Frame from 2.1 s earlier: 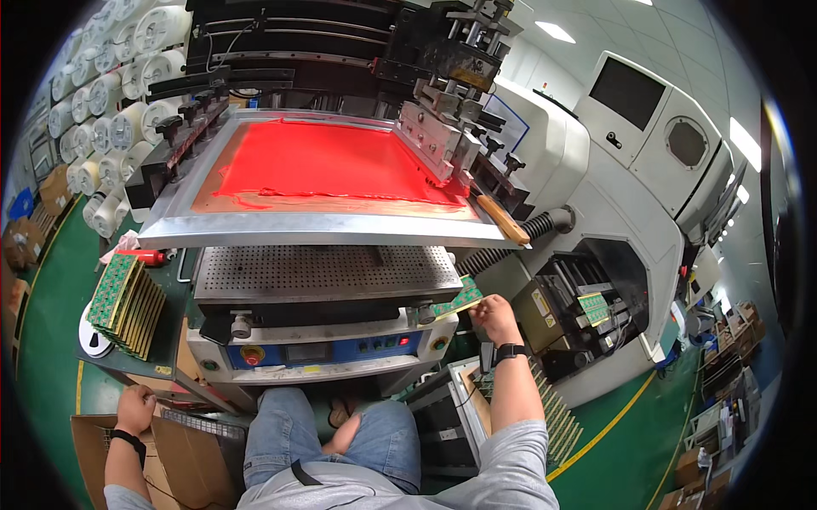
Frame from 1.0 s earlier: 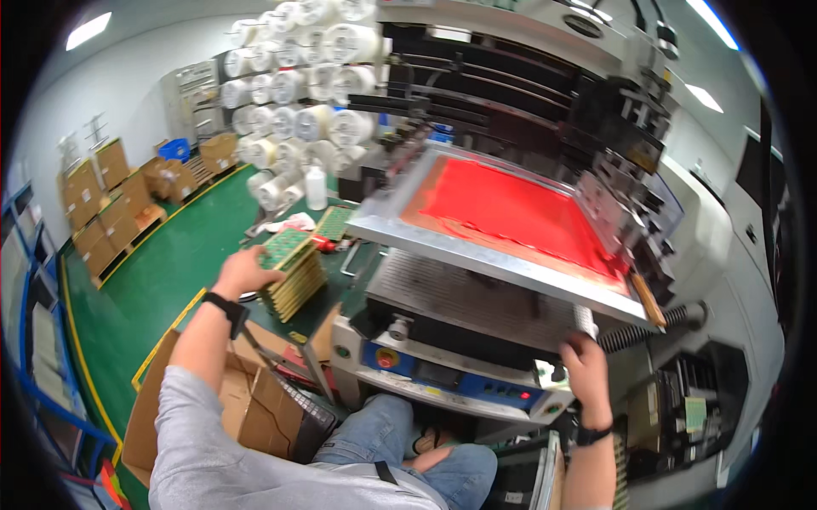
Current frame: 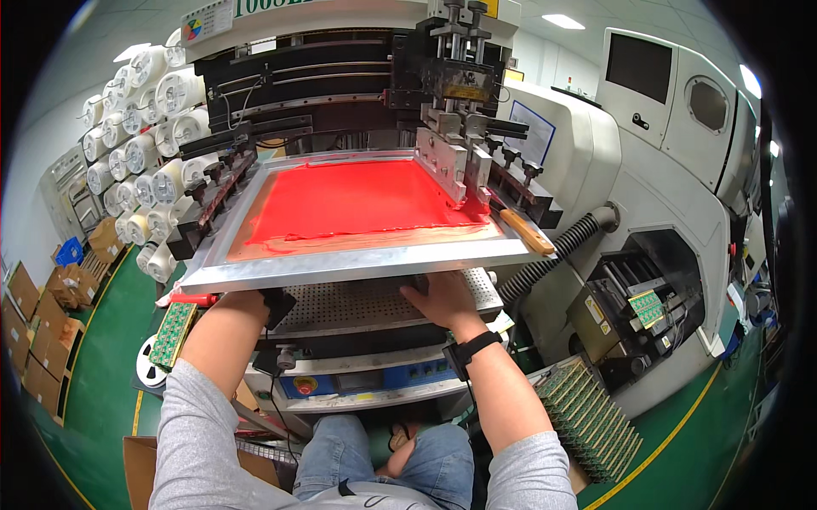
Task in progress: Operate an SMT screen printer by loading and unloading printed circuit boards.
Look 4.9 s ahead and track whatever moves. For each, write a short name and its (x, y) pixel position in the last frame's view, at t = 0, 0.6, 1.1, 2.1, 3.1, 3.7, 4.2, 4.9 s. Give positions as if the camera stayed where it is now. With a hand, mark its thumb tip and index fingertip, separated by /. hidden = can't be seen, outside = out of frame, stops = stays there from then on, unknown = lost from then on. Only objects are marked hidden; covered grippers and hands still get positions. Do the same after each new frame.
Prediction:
right hand: (408, 289)/(425, 262) (407, 291)/(421, 266) (408, 291)/(423, 262) (425, 281)/(435, 260) (478, 377)/(499, 364) (521, 452)/(539, 430) (559, 476)/(587, 457) (568, 476)/(592, 461)

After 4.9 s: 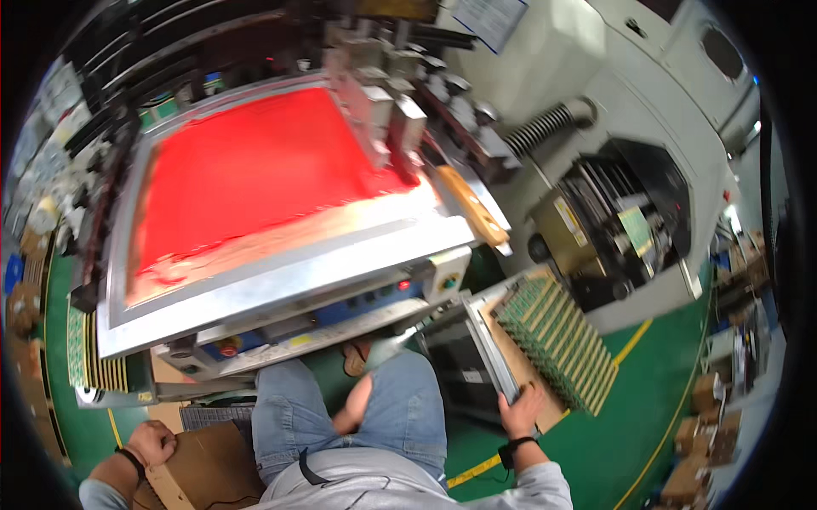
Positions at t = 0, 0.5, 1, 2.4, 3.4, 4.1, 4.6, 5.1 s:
left hand: (172, 445)/(171, 444) (170, 444)/(169, 442) (170, 442)/(169, 439) (175, 440)/(175, 435) (177, 438)/(175, 434) (180, 432)/(178, 429) (185, 426)/(182, 422) unknown
right hand: (501, 396)/(525, 385) (502, 392)/(525, 382) (502, 392)/(525, 382) (502, 388)/(524, 378) (502, 386)/(524, 375) (499, 380)/(522, 371) (492, 378)/(515, 370) (485, 379)/(509, 371)

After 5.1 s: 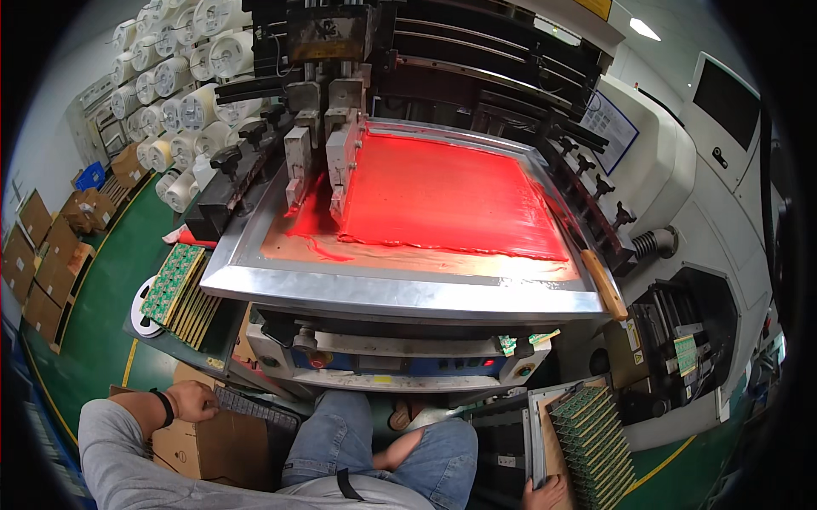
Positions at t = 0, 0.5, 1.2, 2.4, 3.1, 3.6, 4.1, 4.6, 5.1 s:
green printed circuit board: (527, 340) (527, 340) (527, 340) (527, 340) (527, 340) (527, 340) (527, 340) (512, 343) (555, 345)
right hand: (532, 479)/(557, 475) (524, 482)/(546, 476) (517, 481)/(540, 476) (524, 470)/(543, 467) (517, 475)/(537, 472) (506, 461)/(524, 455) (510, 362)/(502, 363) (504, 354)/(498, 356) (548, 369)/(541, 371)

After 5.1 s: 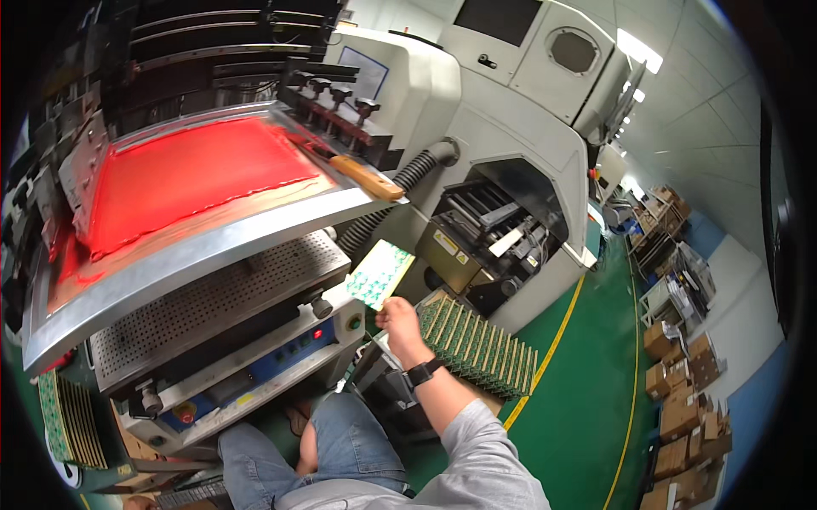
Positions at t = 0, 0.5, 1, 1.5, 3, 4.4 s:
green printed circuit board: (380, 273) (492, 238) (492, 243) (503, 234) stops
right hand: (386, 298)/(382, 303) (496, 258)/(492, 262) (499, 260)/(493, 262) (514, 252)/(507, 249) (267, 223)/(266, 207) (374, 275)/(369, 277)

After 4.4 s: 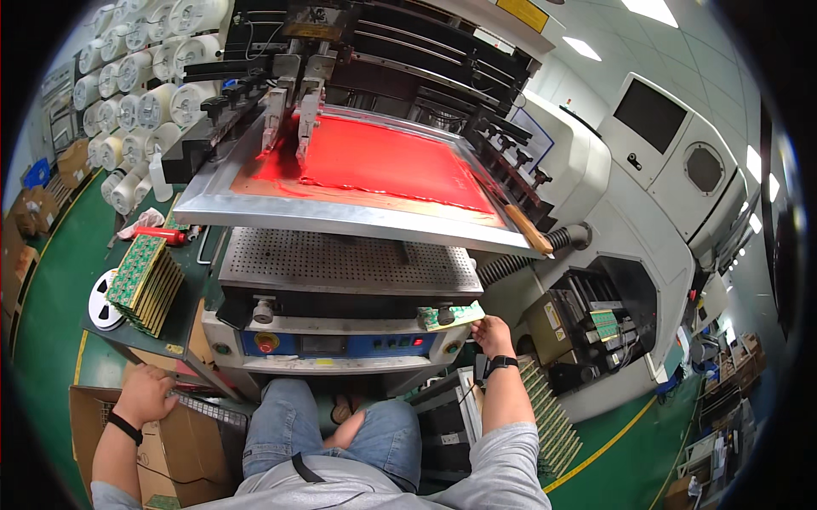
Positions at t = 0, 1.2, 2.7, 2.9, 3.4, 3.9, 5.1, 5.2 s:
green printed circuit board: (451, 315) (468, 311) stops
green printed circuit board: (135, 269) (155, 237) hidden hidden hidden hidden hidden hidden
left hand: (171, 396)/(167, 388) (163, 252)/(153, 214) (315, 206)/(323, 179) (307, 207)/(314, 181) (315, 213)/(318, 188) (213, 393)/(215, 372) (174, 412)/(172, 405) (165, 410)/(164, 404)
right hand: (485, 314)/(481, 314) (408, 240)/(420, 228) (395, 248)/(408, 229) unknown

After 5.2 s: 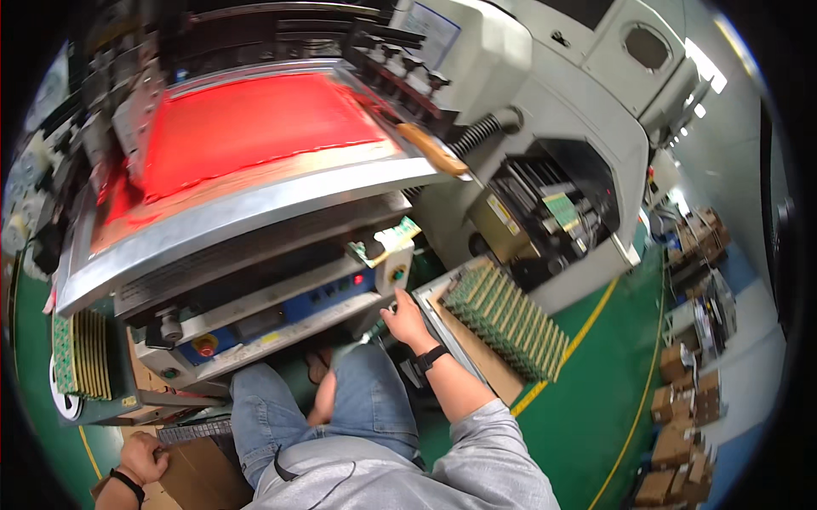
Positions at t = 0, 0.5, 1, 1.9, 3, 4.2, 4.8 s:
left hand: (165, 458)/(162, 453) (148, 468)/(145, 461) (150, 467)/(145, 462) (166, 469)/(162, 463) stops
right hand: (385, 313)/(400, 291) (474, 386)/(491, 373) (464, 382)/(484, 371) (471, 380)/(493, 366) stops

